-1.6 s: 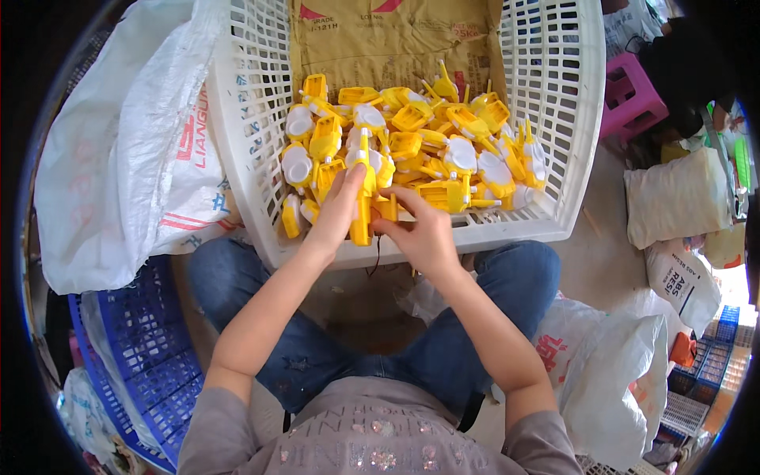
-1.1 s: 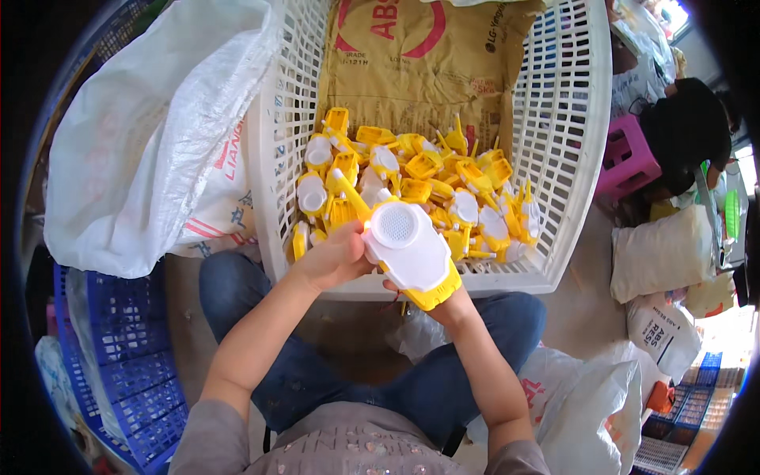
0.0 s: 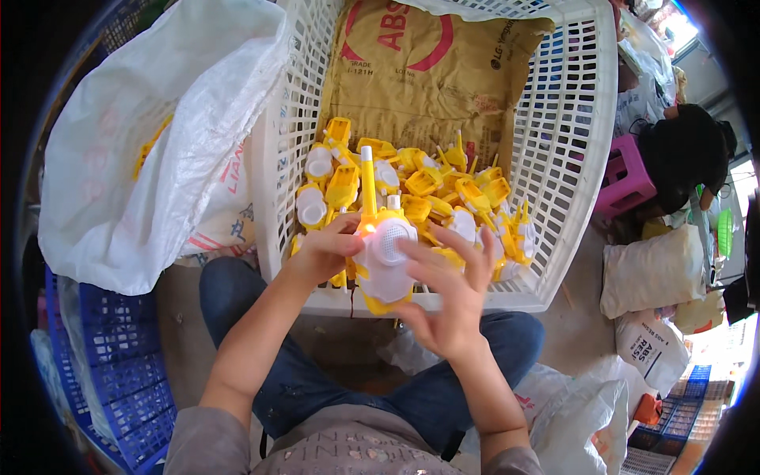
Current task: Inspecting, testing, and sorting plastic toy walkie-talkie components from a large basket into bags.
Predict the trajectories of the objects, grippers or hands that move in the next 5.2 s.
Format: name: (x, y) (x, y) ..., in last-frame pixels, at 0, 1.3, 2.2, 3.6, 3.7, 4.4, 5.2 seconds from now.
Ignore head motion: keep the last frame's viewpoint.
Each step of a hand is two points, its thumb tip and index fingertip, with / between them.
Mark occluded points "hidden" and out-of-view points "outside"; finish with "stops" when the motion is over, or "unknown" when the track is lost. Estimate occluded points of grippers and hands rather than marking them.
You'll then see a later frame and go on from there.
yellow and white toy walkie-talkie: (386, 255) (99, 151) hidden hidden hidden hidden hidden
yellow and white toy walkie-talkie: hidden hidden (354, 286) (331, 248) (327, 242) (385, 288) (355, 284)
orange battery test plug with wires: hidden (374, 266) (436, 271) hidden hidden hidden (315, 304)
left hand: (350, 238)/(389, 221) (110, 200)/(89, 147) (378, 253)/(386, 263) (314, 203)/(341, 208) (302, 202)/(334, 208) (327, 288)/(374, 250) (316, 290)/(353, 247)
right hand: (391, 300)/(411, 264) (389, 256)/(388, 249) (417, 279)/(420, 259) (325, 230)/(329, 221) (314, 221)/(319, 211) (355, 294)/(334, 289) (352, 336)/(365, 300)

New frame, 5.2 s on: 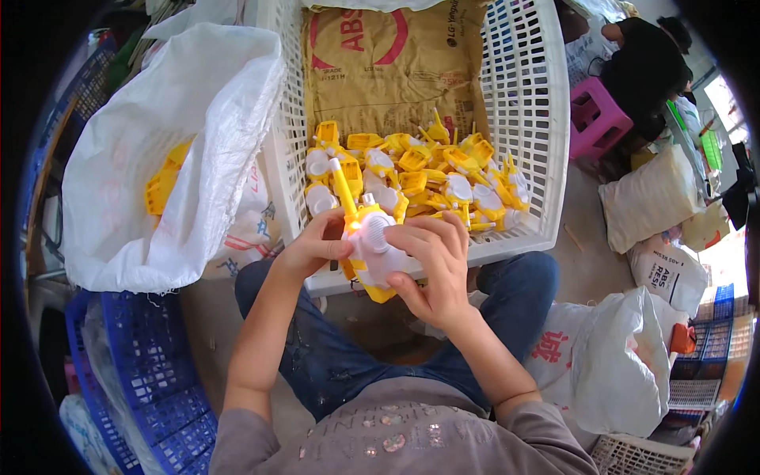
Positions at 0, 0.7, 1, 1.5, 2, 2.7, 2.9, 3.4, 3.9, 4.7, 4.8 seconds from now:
yellow and white toy walkie-talkie: (378, 249) (303, 263) (159, 175) (194, 190) stops
yellow and white toy walkie-talkie: hidden (375, 225) (375, 225) (379, 227) (395, 233) (373, 237) (367, 232) (353, 226) (411, 236) (390, 248) (392, 252)
orange battery test plug with wires: (348, 266) (394, 225) (406, 214) (472, 218) (480, 214) (384, 251) (377, 243) hidden hidden hidden hidden
left hand: (348, 247)/(370, 213) (257, 296)/(307, 184) (177, 208)/(133, 153) (389, 236)/(407, 188) (396, 213)/(418, 218) (379, 196)/(400, 206) (367, 194)/(385, 202) (339, 197)/(366, 204) (366, 216)/(394, 202) (367, 223)/(390, 217) (365, 224)/(390, 219)
right hand: (388, 273)/(393, 237) (357, 295)/(335, 258) (396, 223)/(407, 210) (469, 225)/(482, 220) (476, 219)/(480, 209) (386, 231)/(394, 232) (381, 215)/(388, 212) (358, 200)/(363, 191) (397, 233)/(380, 230) (398, 190)/(400, 192) (402, 189)/(402, 198)

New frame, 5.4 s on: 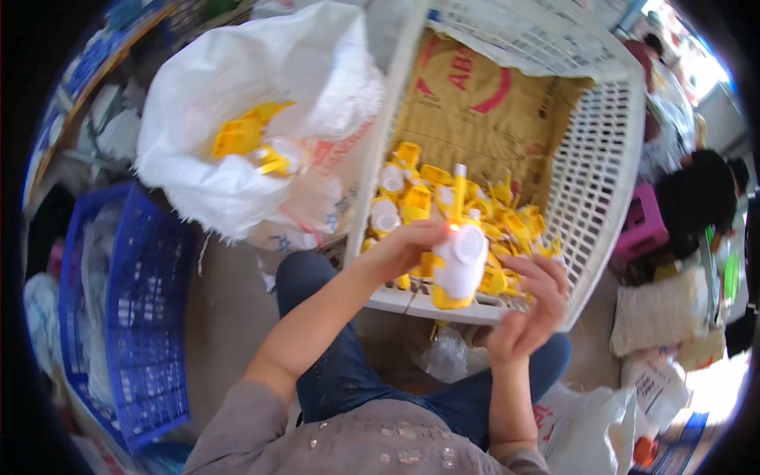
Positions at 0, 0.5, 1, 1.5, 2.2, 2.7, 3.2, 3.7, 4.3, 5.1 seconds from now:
yellow and white toy walkie-talkie: (460, 264) (460, 251) (453, 243) (438, 222) (288, 157) (226, 48) hidden hidden hidden hidden
yellow and white toy walkie-talkie: hidden hidden hidden hidden (394, 270) (394, 270) (394, 270) (394, 270) (395, 272) (446, 303)
orange battery test plug with wires: hidden hidden hidden (441, 272) (462, 290) (464, 292) (462, 298) (457, 298) (460, 291) (471, 314)
white woven sack with red lettering: (261, 125) (261, 125) (261, 125) (261, 125) (266, 126) (289, 123) (265, 129) (281, 133) (292, 139) (292, 139)
left hand: (442, 229)/(464, 234) (431, 216)/(458, 218) (411, 202)/(459, 203) (417, 218)/(422, 177) (284, 185)/(283, 156) (239, 78)/(228, 35) (275, 148)/(273, 111) (307, 149)/(302, 102) (423, 276)/(395, 248) (430, 343)/(446, 285)
right hand: (501, 305)/(515, 270) (521, 268)/(518, 250) (454, 273)/(462, 240) (451, 266)/(452, 266) (472, 300)/(470, 291) (472, 303)/(473, 293) (470, 308)/(472, 296) (465, 306)/(469, 294) (466, 302)/(466, 292) (488, 329)/(482, 293)

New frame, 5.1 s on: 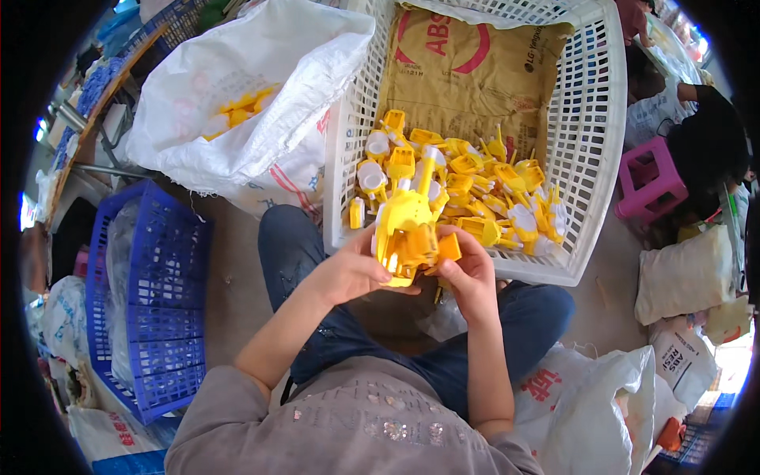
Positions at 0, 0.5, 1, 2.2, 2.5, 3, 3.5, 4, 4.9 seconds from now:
yellow and white toy walkie-talkie: (404, 235) (430, 192) (399, 185) (441, 198) (417, 213) (415, 242) (410, 225) (401, 208) (296, 99)
orange battery test plug with wires: (432, 247) (429, 215) (405, 200) (390, 218) (385, 223) (383, 240) (378, 230) (392, 212) (418, 181)
left hand: (385, 274)/(407, 220) (426, 162)/(451, 179) (400, 156)/(416, 166) (394, 182)/(432, 171) (392, 203)/(433, 189) (392, 233)/(435, 218) (387, 206)/(429, 201) (372, 187)/(431, 185) (249, 146)/(264, 53)
right hand: (449, 260)/(447, 227) (430, 204)/(440, 203) (414, 165)/(421, 173) (453, 185)/(433, 184) (474, 179)/(466, 180) (449, 182)/(445, 183) (430, 230)/(442, 216) (484, 215)/(479, 210) (430, 186)/(421, 183)

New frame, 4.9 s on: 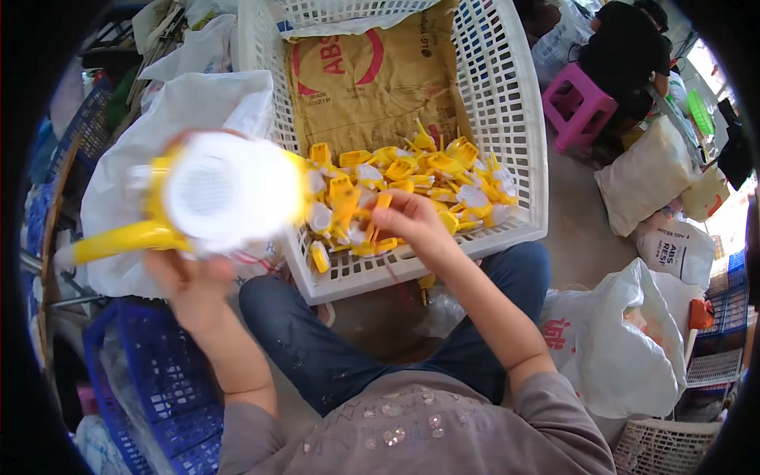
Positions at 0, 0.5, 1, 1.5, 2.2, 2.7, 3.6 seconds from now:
yellow and white toy walkie-talkie: (319, 256) (338, 256) (364, 254) (400, 252) (373, 246) (360, 246) (341, 244)
orange battery test plug with wires: (362, 211) (417, 221) (440, 242) (422, 243) (413, 232) (371, 258) hidden
left hand: (207, 264)/(177, 158) (358, 258)/(333, 245) (323, 251)/(318, 247) (393, 289)/(403, 271) (361, 217)/(389, 224) (354, 216)/(374, 215) (319, 213)/(343, 210)
right hand: (375, 213)/(366, 211) (424, 214)/(418, 220) (445, 234)/(440, 242) (439, 224)/(410, 220) (424, 219)/(412, 215) (369, 248)/(376, 242) (334, 220)/(344, 225)

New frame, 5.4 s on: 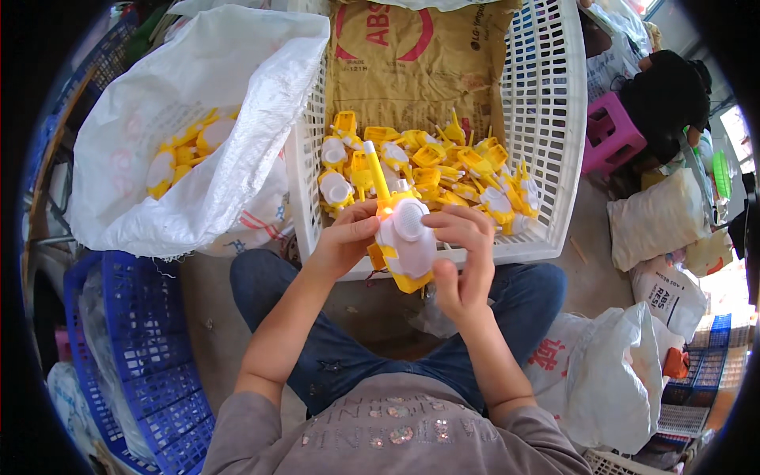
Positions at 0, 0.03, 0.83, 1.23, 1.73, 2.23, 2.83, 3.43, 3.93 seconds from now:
yellow and white toy walkie-talkie: (406, 241) (408, 241) (382, 216) (387, 210) (433, 245) (111, 98) hidden hidden hidden
yellow and white toy walkie-talkie: hidden hidden hidden hidden hidden hidden (397, 204) (387, 207) (429, 211)
orange battery test plug with wires: (376, 255) (377, 255) hidden hidden hidden (422, 208) (473, 185) (464, 184) (443, 219)
left hand: (371, 219)/(399, 205) (371, 220)/(399, 205) (335, 185)/(370, 178) (326, 190)/(355, 173) (355, 274)/(359, 168) (108, 122)/(80, 96) (421, 184)/(384, 174) (369, 216)/(372, 204) (415, 184)/(434, 199)
right hand: (436, 256)/(443, 231) (440, 257)/(445, 231) (397, 254)/(382, 226) (407, 235)/(386, 218) (455, 229)/(398, 212) (437, 204)/(421, 208) (487, 183)/(474, 183) (471, 188)/(465, 181) (459, 194)/(452, 201)

